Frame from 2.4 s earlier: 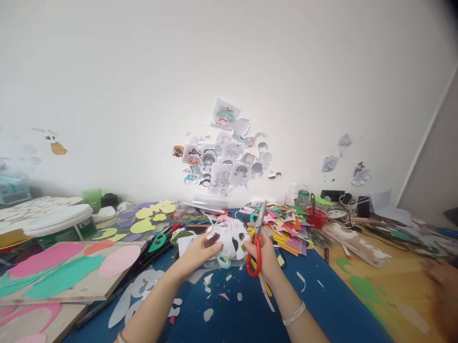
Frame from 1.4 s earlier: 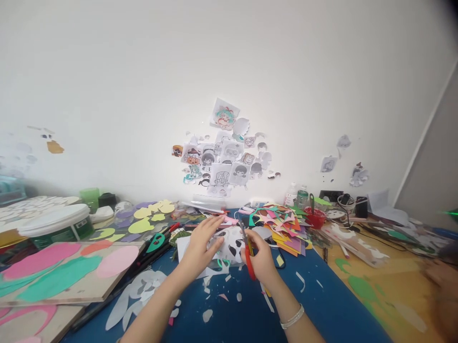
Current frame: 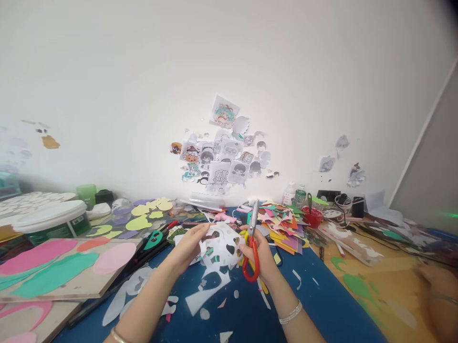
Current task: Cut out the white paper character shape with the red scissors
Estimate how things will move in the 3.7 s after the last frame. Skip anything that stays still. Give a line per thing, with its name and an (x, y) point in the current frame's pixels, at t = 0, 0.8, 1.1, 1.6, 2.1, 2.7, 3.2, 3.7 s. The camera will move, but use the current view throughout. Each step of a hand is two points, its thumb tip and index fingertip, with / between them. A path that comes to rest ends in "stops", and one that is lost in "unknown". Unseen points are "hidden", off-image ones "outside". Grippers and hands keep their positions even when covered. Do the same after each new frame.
red-handled scissors: (251, 245) (253, 243) (254, 241) (243, 247) (264, 236) (251, 241) (243, 249) (233, 255)
white paper sheet with cutout holes: (221, 250) (225, 253) (229, 257) (229, 262) (240, 238) (225, 232) (203, 221) (202, 216)
left hand: (213, 222)/(219, 225) (217, 234)/(216, 217) (222, 239)/(225, 229) (227, 243)/(235, 229) (244, 274)/(245, 283) (236, 242)/(236, 248) (213, 224)/(212, 235) (217, 225)/(208, 216)
right hand: (239, 247)/(240, 230) (240, 242)/(242, 228) (245, 233)/(243, 223) (231, 251)/(232, 235) (254, 229)/(261, 221) (241, 235)/(248, 227) (233, 241)/(235, 230) (220, 262)/(220, 248)

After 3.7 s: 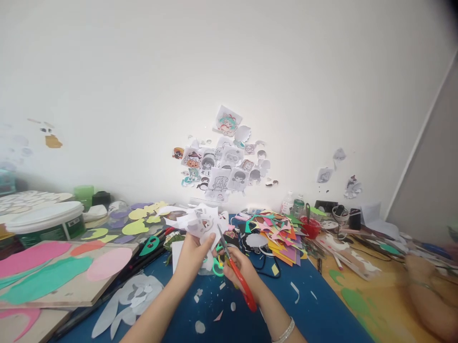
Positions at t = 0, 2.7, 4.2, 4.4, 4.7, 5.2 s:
red-handled scissors: (232, 264) (241, 255) (237, 258) (235, 260) (230, 263) (227, 264)
white paper sheet with cutout holes: (203, 223) (225, 227) (220, 230) (217, 232) (213, 233) (212, 234)
right hand: (219, 271)/(219, 257) (234, 249)/(230, 243) (229, 254)/(225, 247) (225, 256)/(223, 249) (217, 263)/(219, 253) (213, 265)/(217, 253)

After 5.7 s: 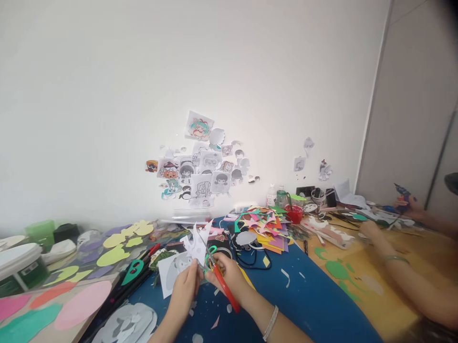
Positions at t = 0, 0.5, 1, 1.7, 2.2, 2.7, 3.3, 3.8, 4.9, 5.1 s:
white paper sheet with cutout holes: (198, 244) (198, 243) (196, 244) (206, 239) (201, 247) (193, 247) (190, 251) (186, 253) stops
left hand: (198, 259)/(201, 281) (199, 258)/(200, 283) (197, 257)/(202, 278) (195, 258)/(204, 267) (194, 255)/(203, 266) (194, 256)/(197, 268) (193, 256)/(193, 270) (193, 257)/(190, 276) (193, 256)/(197, 273) (192, 255)/(192, 279)
right hand: (204, 278)/(207, 262) (203, 278)/(207, 262) (204, 280)/(207, 259) (213, 265)/(216, 254) (211, 269)/(213, 260) (207, 275)/(209, 266) (204, 277)/(205, 270) (206, 274)/(205, 272) (204, 276)/(204, 275) (203, 279)/(202, 274)

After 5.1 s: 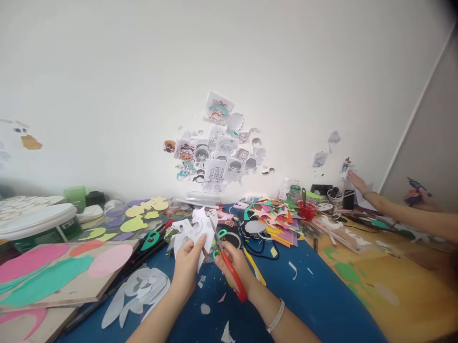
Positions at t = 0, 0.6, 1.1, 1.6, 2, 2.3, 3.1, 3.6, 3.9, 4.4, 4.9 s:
white paper sheet with cutout holes: (198, 231) (200, 234) (200, 236) (199, 234) (198, 229) (191, 224) (182, 224) (189, 226) stops
left hand: (204, 234)/(203, 255) (210, 237)/(203, 254) (212, 237)/(202, 257) (211, 238)/(200, 257) (210, 235)/(202, 252) (206, 233)/(205, 245) (197, 228)/(194, 229) (203, 231)/(202, 237) stops
right hand: (213, 257)/(212, 253) (218, 253)/(210, 248) (215, 257)/(209, 242) (218, 252)/(211, 247) (219, 251)/(215, 252) (214, 258)/(212, 253) (214, 263)/(207, 259) (211, 266)/(208, 256) (213, 264)/(209, 253) (215, 260)/(210, 255) (215, 260)/(211, 257)

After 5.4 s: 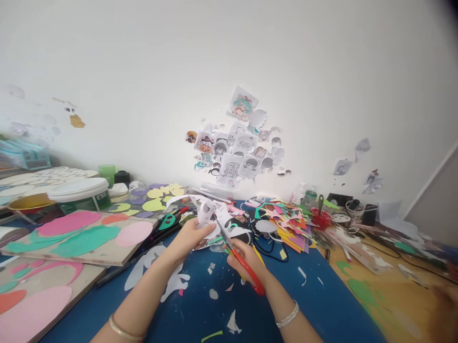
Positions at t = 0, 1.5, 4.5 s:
white paper sheet with cutout holes: (206, 212) (218, 215) (227, 226)
left hand: (220, 223)/(211, 230) (225, 225)/(221, 239) (218, 223)/(214, 236)
right hand: (225, 259)/(222, 251) (227, 246)/(225, 241) (223, 254)/(223, 233)

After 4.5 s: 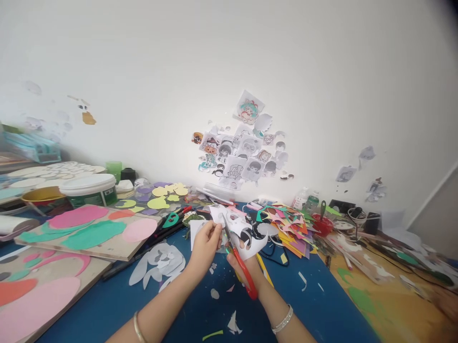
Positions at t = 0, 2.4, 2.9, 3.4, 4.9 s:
right hand: (226, 255)/(227, 234) (228, 252)/(227, 245) unknown

